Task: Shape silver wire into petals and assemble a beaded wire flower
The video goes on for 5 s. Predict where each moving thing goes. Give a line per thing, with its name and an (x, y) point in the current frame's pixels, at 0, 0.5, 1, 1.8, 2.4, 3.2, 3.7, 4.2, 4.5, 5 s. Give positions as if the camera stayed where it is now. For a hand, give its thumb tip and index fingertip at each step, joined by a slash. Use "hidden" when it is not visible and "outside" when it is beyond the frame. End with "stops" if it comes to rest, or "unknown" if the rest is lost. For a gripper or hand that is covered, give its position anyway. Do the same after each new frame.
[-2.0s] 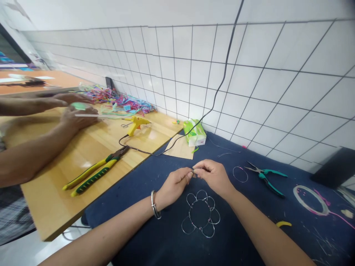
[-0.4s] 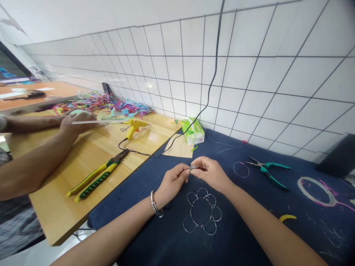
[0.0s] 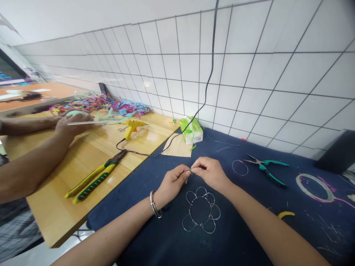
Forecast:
bundle of bent silver wires: (190, 170) (180, 159) (186, 161) (193, 169) (195, 168) (215, 165) (208, 154) (204, 153) (204, 156) (201, 158)
left hand: (189, 171)/(189, 179) (182, 162)/(184, 165) (185, 164)/(185, 169) (190, 172)/(189, 175) (194, 171)/(191, 176) (213, 166)/(212, 172) (208, 158)/(210, 162) (207, 156)/(209, 159) (206, 159)/(207, 163) (203, 161)/(208, 165)
right hand: (194, 169)/(194, 171) (202, 157)/(201, 151) (201, 161)/(198, 159) (199, 169)/(199, 168) (280, 185)/(279, 189) (227, 172)/(226, 173) (228, 172)/(225, 171) (228, 176)/(225, 175) stops

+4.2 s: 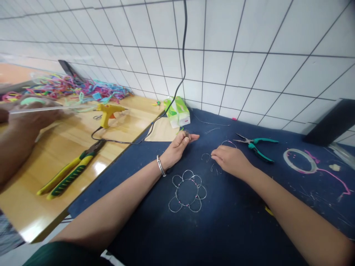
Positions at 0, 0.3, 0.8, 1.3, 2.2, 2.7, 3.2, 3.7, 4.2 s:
bundle of bent silver wires: (186, 135) (187, 138) (184, 141) (183, 140) (195, 155) (195, 150) (206, 166) (207, 163) (195, 145)
left hand: (190, 138)/(193, 141) (190, 142)/(191, 146) (187, 144)/(192, 148) (187, 142)/(190, 145) (197, 152)/(200, 154) (199, 154)/(202, 166) (209, 168)/(208, 179) (209, 165)/(208, 175) (194, 149)/(196, 156)
right hand: (215, 157)/(212, 157) (215, 158)/(212, 158) (215, 159)/(212, 159) (215, 159)/(213, 160) (201, 176)/(212, 169) (210, 165)/(208, 166) (210, 163)/(204, 162) (210, 161)/(206, 163) (209, 160)/(205, 152)

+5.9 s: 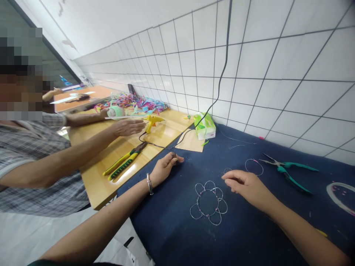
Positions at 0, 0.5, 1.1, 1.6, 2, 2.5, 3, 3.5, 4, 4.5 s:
bundle of bent silver wires: (174, 155) (173, 153) (234, 167) (228, 163) (236, 178) (242, 178) (238, 175) (236, 172) stops
left hand: (177, 158)/(181, 159) (178, 156)/(180, 157) (237, 163)/(240, 168) (234, 167)/(235, 172) (239, 181)/(239, 191) (242, 179)/(243, 189) (239, 175)/(235, 186) (234, 173)/(232, 182) stops
right hand: (228, 181)/(223, 180) (228, 181)/(223, 182) (228, 191)/(235, 158) (231, 186)/(231, 162) (240, 175)/(236, 172) (245, 172)/(242, 173) (241, 172)/(239, 172) (241, 172)/(239, 170) stops

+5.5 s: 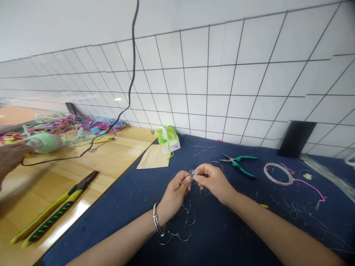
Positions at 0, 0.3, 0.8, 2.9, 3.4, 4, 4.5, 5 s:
bundle of bent silver wires: (192, 175) (193, 175) (192, 174) (261, 172) (261, 171) (254, 175) (255, 177) (254, 179)
teal-handled needle-nose pliers: (237, 163) (237, 163) (237, 163) hidden outside (273, 202) (272, 201) (269, 200)
left hand: (190, 177)/(190, 185) (191, 177)/(190, 186) (189, 176)/(189, 183) (262, 180)/(254, 189) (257, 175)/(249, 188) (248, 177)/(246, 187) (249, 179)/(247, 188) (250, 182)/(248, 190)
right hand: (195, 177)/(195, 175) (196, 177)/(195, 176) (217, 166)/(218, 158) unknown

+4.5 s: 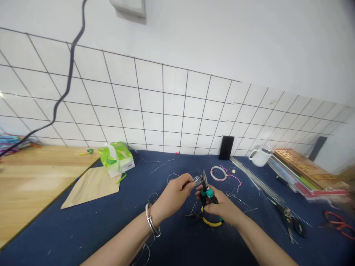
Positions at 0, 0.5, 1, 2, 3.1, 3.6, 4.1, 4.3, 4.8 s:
right hand: (207, 209)/(199, 188) (206, 208)/(199, 188) (204, 204)/(198, 189) (200, 196)/(202, 195) (208, 200)/(205, 196) (207, 205)/(200, 193) stops

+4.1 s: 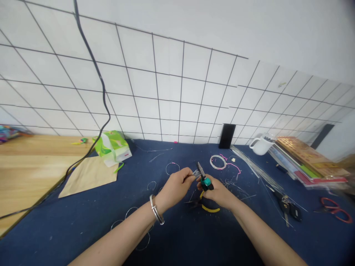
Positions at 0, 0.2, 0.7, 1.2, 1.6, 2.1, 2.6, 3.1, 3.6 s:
bundle of bent silver wires: (196, 174) (196, 174) (196, 174) (196, 174) (196, 174) (196, 174) (198, 175) (194, 192) (197, 180)
teal-handled needle-nose pliers: (206, 182) (207, 181) (206, 181) (206, 181) (206, 182) (207, 182) (210, 181) (216, 193) (215, 183)
left hand: (193, 176)/(192, 183) (193, 176)/(193, 182) (193, 176)/(193, 182) (194, 177)/(192, 183) (194, 176)/(191, 183) (194, 177)/(191, 184) (195, 178)/(194, 184) (197, 188)/(199, 192) (197, 183)/(200, 186)
right hand: (206, 195)/(200, 182) (207, 194)/(200, 181) (207, 193)/(201, 181) (207, 193)/(200, 181) (206, 191)/(201, 183) (205, 186)/(204, 185) (212, 187)/(208, 179) (222, 189)/(215, 179) (218, 192)/(210, 177)

